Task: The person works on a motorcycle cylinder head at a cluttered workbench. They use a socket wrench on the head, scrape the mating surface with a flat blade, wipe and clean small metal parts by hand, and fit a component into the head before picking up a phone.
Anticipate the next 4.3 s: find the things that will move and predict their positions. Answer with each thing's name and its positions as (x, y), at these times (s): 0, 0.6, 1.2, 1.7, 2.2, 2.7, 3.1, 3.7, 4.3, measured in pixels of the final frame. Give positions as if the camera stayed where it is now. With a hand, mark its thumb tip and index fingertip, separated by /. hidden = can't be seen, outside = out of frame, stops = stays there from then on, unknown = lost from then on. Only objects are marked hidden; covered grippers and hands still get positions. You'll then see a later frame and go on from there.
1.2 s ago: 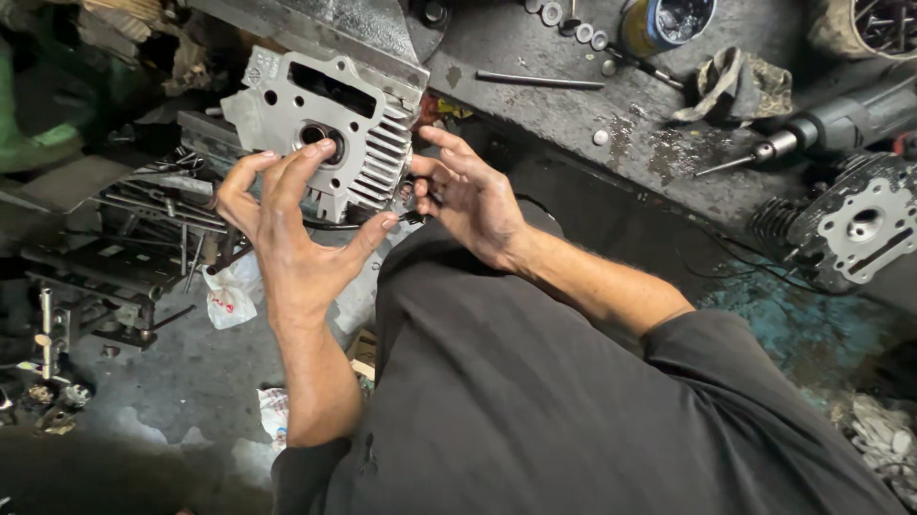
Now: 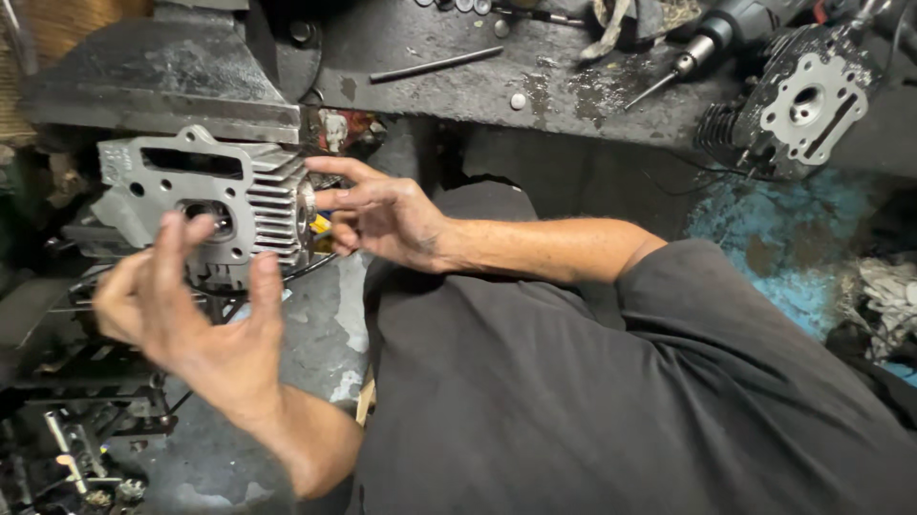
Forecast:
dirty grey rag: (633, 20) (633, 20) (633, 20) (549, 97) (487, 154) outside outside stops
dark steel rod: (436, 64) (436, 64) (436, 64) (436, 64) (436, 64) (436, 64) (420, 66) (367, 179) (394, 231)
left hand: (282, 246)/(190, 216) (248, 258)/(159, 224) (235, 244)/(175, 234) (470, 290)/(468, 264) (471, 129)/(478, 122) (523, 275)/(550, 213) (419, 238)/(429, 223) (332, 287)/(213, 263) (301, 268)/(208, 206)
right hand: (343, 195)/(307, 163) (346, 198)/(308, 164) (379, 170)/(349, 134) unknown

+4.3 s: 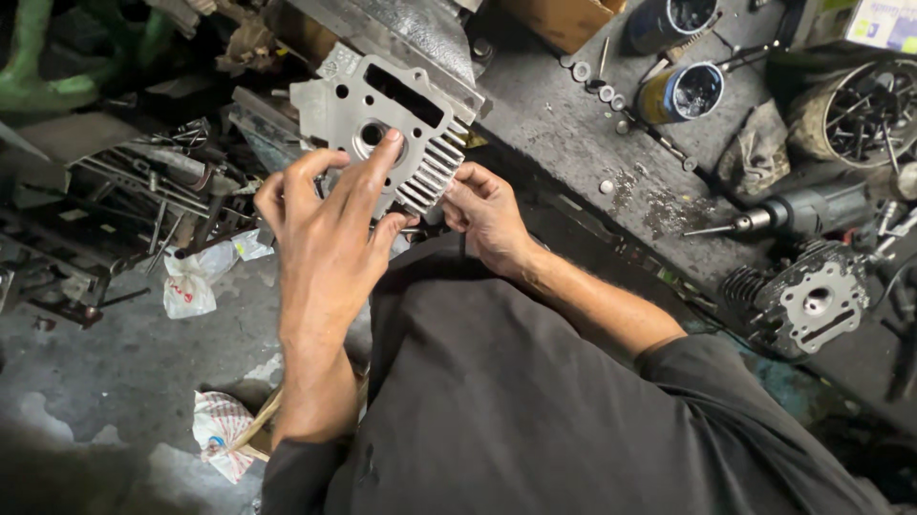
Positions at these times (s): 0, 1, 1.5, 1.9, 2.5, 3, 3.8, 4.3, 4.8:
dark steel rod: (463, 240) (456, 235) (456, 239) (463, 218) (472, 188) (464, 196) (468, 193) (476, 189) (481, 188)
left hand: (407, 227)/(394, 140) (358, 216)/(376, 124) (371, 218)/(367, 153) (330, 259)/(325, 254) (375, 352)/(383, 345) (369, 290)/(373, 282) (419, 263)/(424, 249) (366, 317)/(366, 292) (343, 366)/(336, 350)

